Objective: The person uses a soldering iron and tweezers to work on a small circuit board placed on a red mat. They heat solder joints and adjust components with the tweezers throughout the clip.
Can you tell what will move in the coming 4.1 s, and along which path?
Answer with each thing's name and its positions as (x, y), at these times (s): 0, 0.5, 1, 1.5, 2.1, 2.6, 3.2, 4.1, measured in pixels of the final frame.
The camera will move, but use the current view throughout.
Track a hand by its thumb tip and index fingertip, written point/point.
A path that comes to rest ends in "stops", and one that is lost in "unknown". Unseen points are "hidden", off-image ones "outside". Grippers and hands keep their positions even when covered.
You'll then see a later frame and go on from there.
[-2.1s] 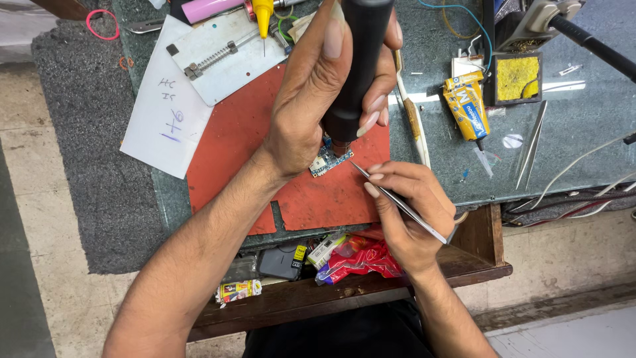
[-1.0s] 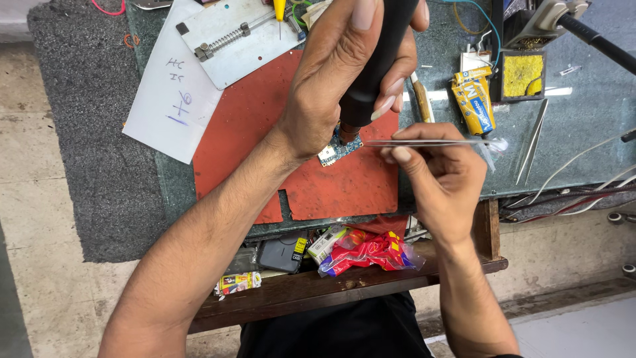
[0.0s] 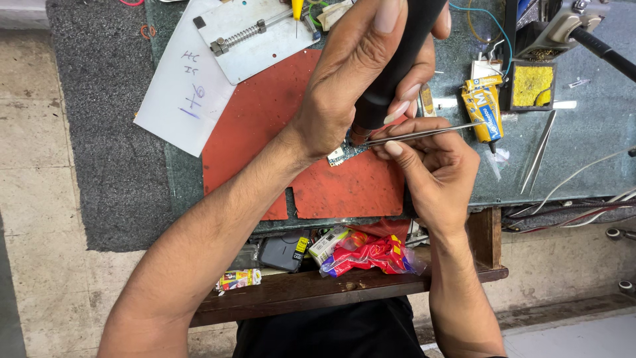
left hand: (378, 16)/(429, 43) (374, 21)/(427, 51) stops

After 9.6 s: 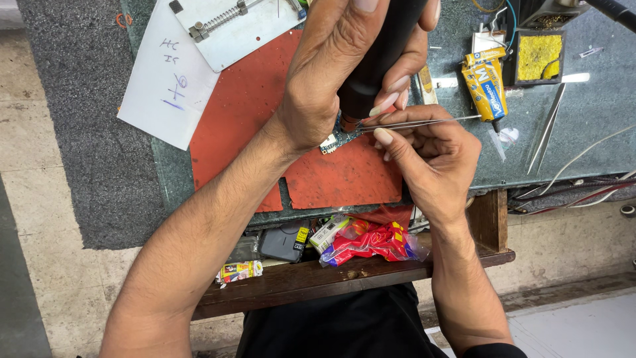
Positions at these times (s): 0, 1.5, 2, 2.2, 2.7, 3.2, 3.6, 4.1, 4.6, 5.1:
metal tweezers: (418, 123) (385, 185) (384, 182) (383, 181) (384, 180) (384, 179) (384, 180) (385, 179) (385, 179) (389, 190)
left hand: (353, 6)/(418, 36) (360, 4)/(415, 38) stops
right hand: (384, 133)/(391, 116) (364, 162)/(376, 157) (361, 161)/(375, 156) (361, 160)/(376, 156) (361, 159)/(375, 155) (363, 159)/(375, 154) (364, 160)/(376, 154) (364, 159)/(375, 154) (364, 159)/(375, 152) (365, 166)/(382, 164)

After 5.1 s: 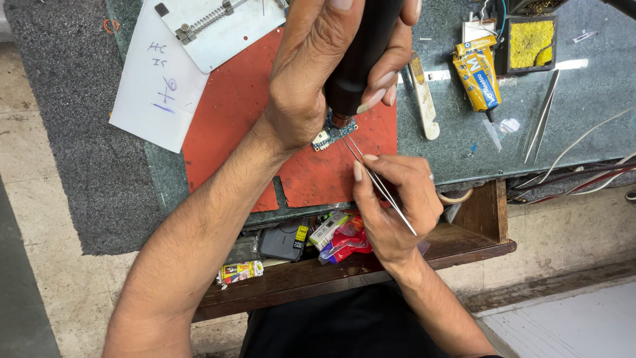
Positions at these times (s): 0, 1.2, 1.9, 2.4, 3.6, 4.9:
black hot-air soldering handpiece: (362, 50) (369, 53) stops
left hand: outside/(399, 33) (338, 11)/(405, 38) (341, 11)/(406, 37) (341, 9)/(406, 41) (347, 16)/(407, 43) (347, 13)/(409, 40)

